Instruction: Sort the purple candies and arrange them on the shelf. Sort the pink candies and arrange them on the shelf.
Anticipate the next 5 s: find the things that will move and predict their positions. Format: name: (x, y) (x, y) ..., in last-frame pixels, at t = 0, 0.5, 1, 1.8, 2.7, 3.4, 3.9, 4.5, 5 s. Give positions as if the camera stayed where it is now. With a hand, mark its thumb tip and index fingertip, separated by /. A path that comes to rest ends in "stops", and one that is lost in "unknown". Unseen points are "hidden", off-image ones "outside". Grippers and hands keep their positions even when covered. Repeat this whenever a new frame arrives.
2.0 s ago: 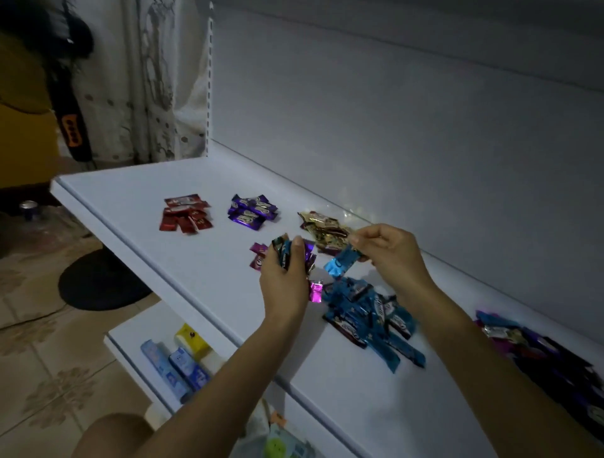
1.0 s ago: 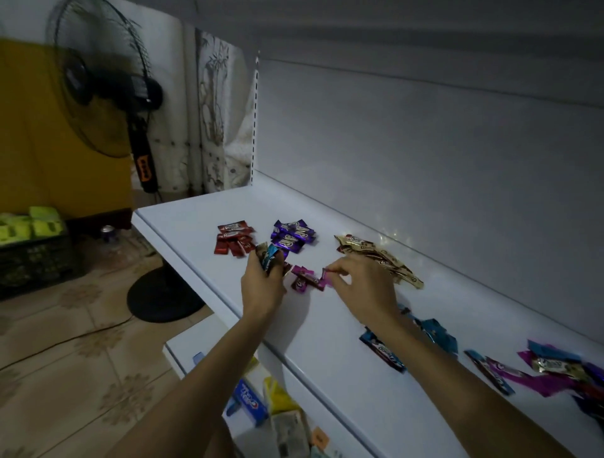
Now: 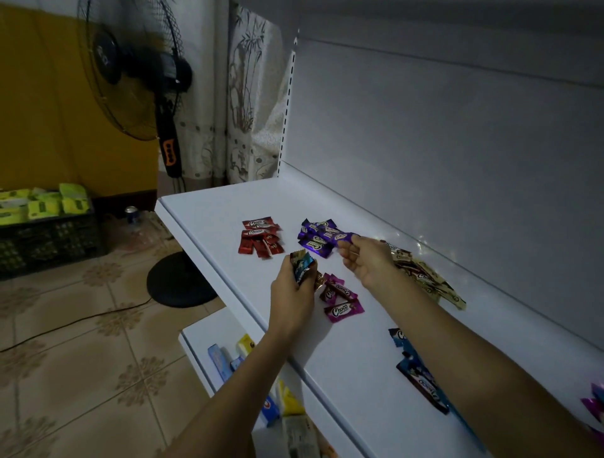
handful of mixed candies: (303, 266) (307, 267) (405, 304) (382, 315) (385, 284) (394, 305) hidden hidden hidden
purple wrapped candy: (340, 237) (325, 229) hidden hidden hidden hidden hidden hidden hidden
left hand: (309, 264)/(310, 256) (312, 272)/(312, 261) (422, 299)/(414, 293) (402, 307)/(388, 290) (393, 280)/(395, 264) (396, 283)/(408, 268) (525, 423)/(486, 326) outside outside
right hand: (350, 239)/(344, 241) (332, 221)/(327, 246) (484, 289)/(481, 293) (441, 312)/(434, 324) (423, 277)/(417, 284) (476, 295)/(471, 294) (492, 372)/(488, 369) outside outside

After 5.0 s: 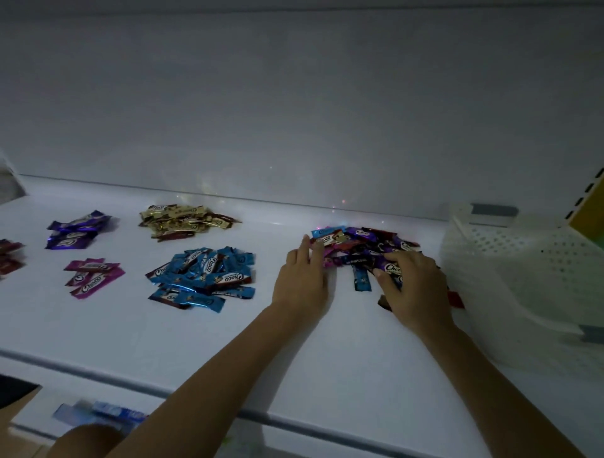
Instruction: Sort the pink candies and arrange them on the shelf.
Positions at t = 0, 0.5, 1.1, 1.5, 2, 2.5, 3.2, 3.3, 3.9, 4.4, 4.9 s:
handful of red, blue and pink candies: hidden hidden hidden (339, 230) (243, 217) (4, 275) (12, 264) (13, 263) outside outside (1, 257)
pink wrapped candy: hidden hidden hidden hidden (254, 239) (84, 242) (86, 270) stops
purple wrapped candy: hidden hidden hidden hidden hidden hidden (13, 226) (25, 229) (73, 210) (16, 216) hidden
blue wrapped candy: hidden hidden hidden hidden hidden hidden hidden hidden (11, 242) (23, 251) (51, 242)
left hand: (325, 270)/(318, 237) (370, 281)/(341, 239) (374, 264)/(372, 239) (334, 219)/(337, 219) (233, 208)/(248, 215) outside/(9, 265) outside/(19, 251) outside/(17, 250) outside outside/(3, 235) (6, 247)/(11, 234)
right hand: (378, 272)/(388, 259) (382, 265)/(394, 252) (386, 260)/(388, 248) (387, 261)/(385, 245) (261, 230)/(261, 234) (105, 236)/(108, 229) (20, 224)/(18, 229) (33, 221)/(35, 224) (80, 211)/(85, 210) outside/(26, 235) (66, 231)/(72, 228)

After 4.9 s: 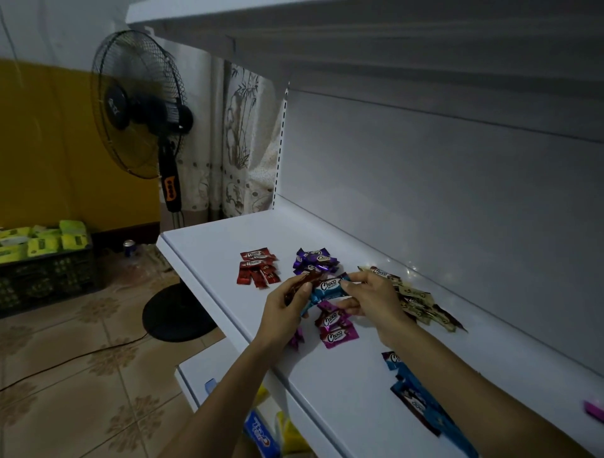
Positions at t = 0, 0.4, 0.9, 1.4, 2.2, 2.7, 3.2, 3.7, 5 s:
handful of red, blue and pink candies: (303, 289) (372, 296) (444, 373) (449, 359) (395, 336) (424, 339) (448, 359) (421, 350) (438, 374)
blue wrapped candy: (329, 287) (393, 299) (507, 410) (514, 416) (527, 427) (527, 427) hidden hidden hidden
gold wrapped candy: hidden hidden (468, 383) outside (438, 301) hidden hidden hidden hidden
blue wrapped candy: hidden hidden hidden (486, 367) (420, 335) (451, 348) hidden hidden hidden
left hand: (308, 282)/(316, 274) (382, 293)/(387, 284) (442, 370)/(456, 358) (453, 356)/(470, 361) (396, 333)/(401, 324) (432, 334)/(444, 339) (458, 357)/(469, 359) (412, 325)/(437, 340) (451, 369)/(450, 366)
right hand: (343, 283)/(343, 279) (407, 288)/(408, 288) (521, 386)/(528, 384) (508, 415)/(498, 407) (444, 305)/(443, 299) (460, 338)/(456, 330) (525, 382)/(525, 371) (448, 374)/(451, 393) (506, 369)/(500, 363)

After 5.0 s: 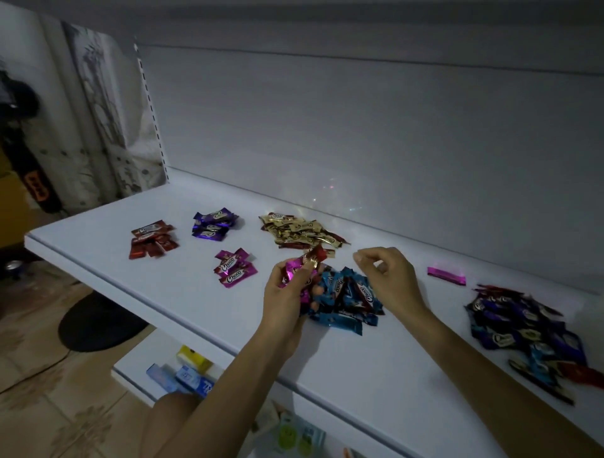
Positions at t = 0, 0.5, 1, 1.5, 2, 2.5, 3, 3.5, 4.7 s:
handful of red, blue and pink candies: (303, 273) (171, 279) (123, 276) (200, 253) (208, 258) (196, 242) (207, 252) (217, 253) (256, 253)
red wrapped candy: (317, 255) (211, 236) (156, 251) stops
pink wrapped candy: hidden hidden hidden (194, 244) (205, 255) (221, 237) (254, 262) hidden hidden
pink wrapped candy: hidden hidden hidden hidden hidden hidden (212, 246) (238, 239) hidden
left hand: (310, 265)/(311, 264) (171, 258)/(179, 255) (110, 259)/(122, 250) (188, 237)/(208, 230) (200, 246)/(206, 247) (197, 230)/(195, 228) (210, 250)/(213, 253) (209, 229)/(228, 233) (273, 244)/(274, 243)
right hand: (354, 254)/(354, 253) (216, 233)/(211, 237) (147, 244)/(152, 245) (206, 245)/(205, 247) (205, 244)/(209, 256) (229, 230)/(225, 228) (249, 241)/(254, 245) (248, 223)/(239, 230) (274, 230)/(272, 233)

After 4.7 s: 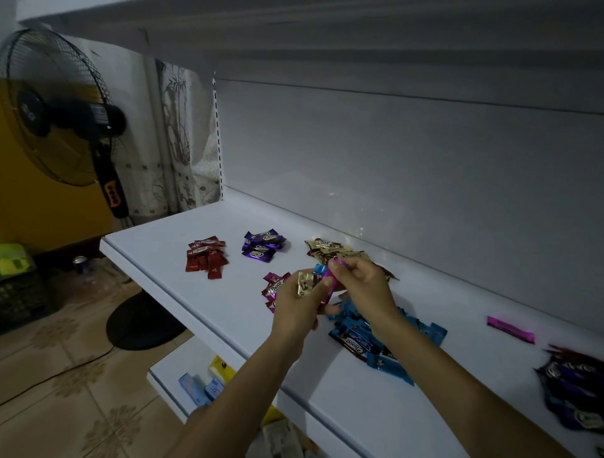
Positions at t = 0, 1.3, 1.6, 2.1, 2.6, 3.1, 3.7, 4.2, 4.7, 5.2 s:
blue wrapped candy: (320, 270) (378, 308) hidden hidden hidden hidden hidden hidden hidden hidden
gold wrapped candy: hidden hidden hidden (424, 335) (367, 265) (361, 264) hidden hidden hidden hidden
left hand: (328, 276)/(328, 275) (353, 312)/(364, 307) (365, 319)/(382, 320) (427, 338)/(421, 297) (335, 316)/(320, 288) (337, 326)/(331, 301) (565, 419)/(555, 369) (565, 361)/(542, 330) outside outside
right hand: (331, 262)/(328, 265) (393, 303)/(387, 307) (404, 364)/(406, 340) (426, 333)/(420, 343) (372, 266)/(377, 263) (369, 260)/(376, 269) (582, 385)/(588, 385) (602, 386)/outside outside outside

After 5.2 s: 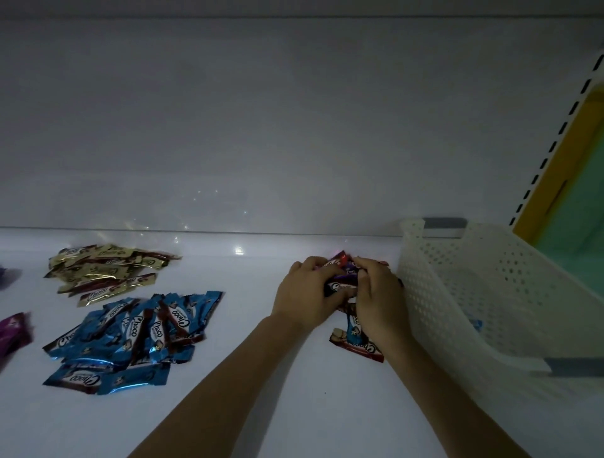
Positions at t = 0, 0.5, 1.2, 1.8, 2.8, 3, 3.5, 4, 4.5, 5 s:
handful of mostly purple candies: (340, 276) (309, 272) (245, 289) (225, 300) outside outside outside outside stops
few purple wrapped candies: hidden hidden hidden (262, 293) outside outside outside outside outside hidden
left hand: (350, 285)/(346, 263) (310, 261)/(313, 252) (244, 283)/(249, 276) (230, 286)/(238, 275) outside outside outside outside outside outside
right hand: (363, 267)/(352, 256) (356, 271)/(350, 247) (301, 304)/(302, 309) (268, 281)/(258, 281) outside outside outside outside outside outside

